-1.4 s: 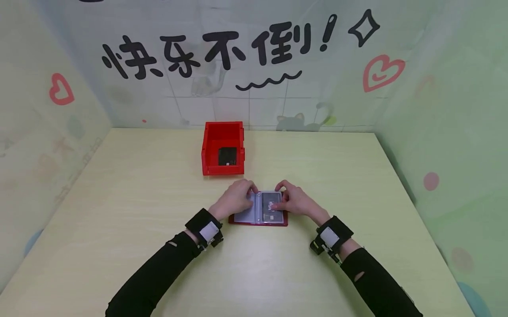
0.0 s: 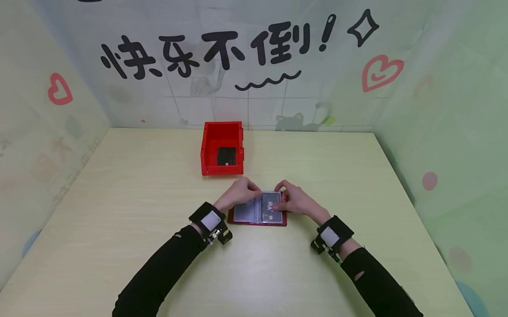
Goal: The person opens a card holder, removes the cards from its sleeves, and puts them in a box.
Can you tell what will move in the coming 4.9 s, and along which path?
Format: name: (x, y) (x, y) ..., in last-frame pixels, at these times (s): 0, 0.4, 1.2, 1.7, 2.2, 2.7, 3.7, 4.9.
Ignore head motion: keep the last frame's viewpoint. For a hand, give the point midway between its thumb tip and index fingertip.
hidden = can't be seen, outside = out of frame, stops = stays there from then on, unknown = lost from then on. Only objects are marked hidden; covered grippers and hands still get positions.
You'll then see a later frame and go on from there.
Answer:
black VIP card: (271, 208) (271, 208) (271, 207) (270, 207) (255, 204) (243, 187) (228, 152) (225, 156)
left hand: (258, 193) (259, 193) (258, 195) (259, 196) (248, 194) (237, 177) (226, 151) (253, 178)

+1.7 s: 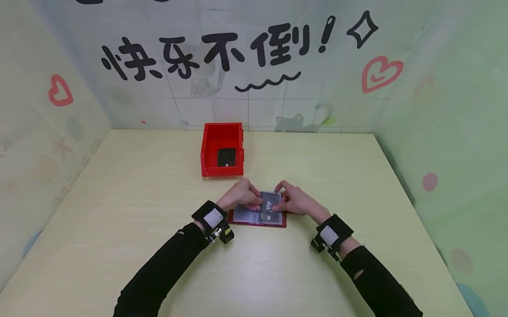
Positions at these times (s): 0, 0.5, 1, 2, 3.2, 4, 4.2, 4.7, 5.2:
black VIP card: (270, 208) (255, 205) (243, 188) (228, 153) (225, 157) stops
left hand: (259, 197) (248, 195) (236, 178) (226, 152) (252, 179) (260, 201) (262, 201) (262, 199) (246, 193)

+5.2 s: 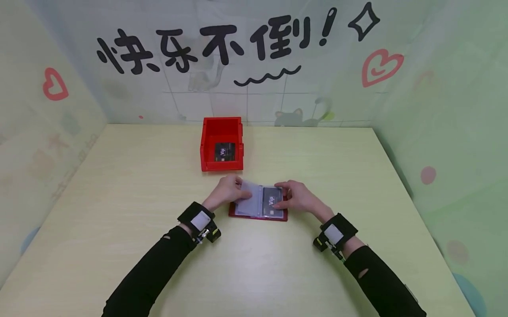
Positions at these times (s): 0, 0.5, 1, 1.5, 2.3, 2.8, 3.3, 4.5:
black VIP card: (272, 203) (272, 203) (272, 203) (272, 203) (272, 204) (267, 203) (263, 202) (227, 154)
left hand: (246, 189) (250, 190) (259, 188) (260, 190) (261, 191) (257, 190) (258, 191) (221, 148)

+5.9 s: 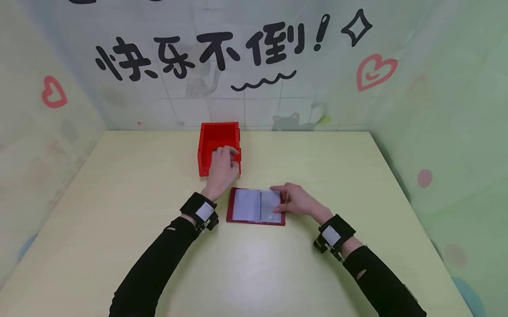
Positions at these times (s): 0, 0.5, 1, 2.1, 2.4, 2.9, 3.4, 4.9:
left hand: (235, 160) (255, 194) (259, 196) (249, 191) (248, 191) (249, 194) (252, 195) (256, 192)

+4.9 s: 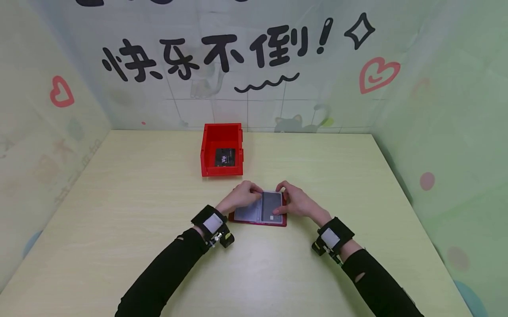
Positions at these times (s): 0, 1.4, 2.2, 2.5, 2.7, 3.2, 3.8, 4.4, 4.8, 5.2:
black card: (271, 207) (262, 207) (226, 157) (226, 153) (226, 153) (226, 157) stops
left hand: (259, 193) (256, 193) (222, 154) (221, 150) (223, 150) (230, 161) (243, 165) (255, 195) (258, 195) (259, 191)

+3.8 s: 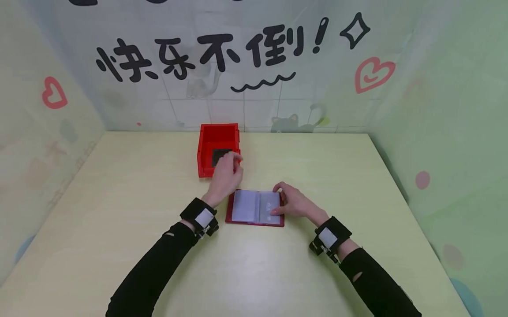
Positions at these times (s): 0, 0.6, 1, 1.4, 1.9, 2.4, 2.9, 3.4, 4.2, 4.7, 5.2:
left hand: (240, 165) (253, 195) (255, 195) (257, 191) (249, 190) (249, 193) (254, 196) (258, 194) stops

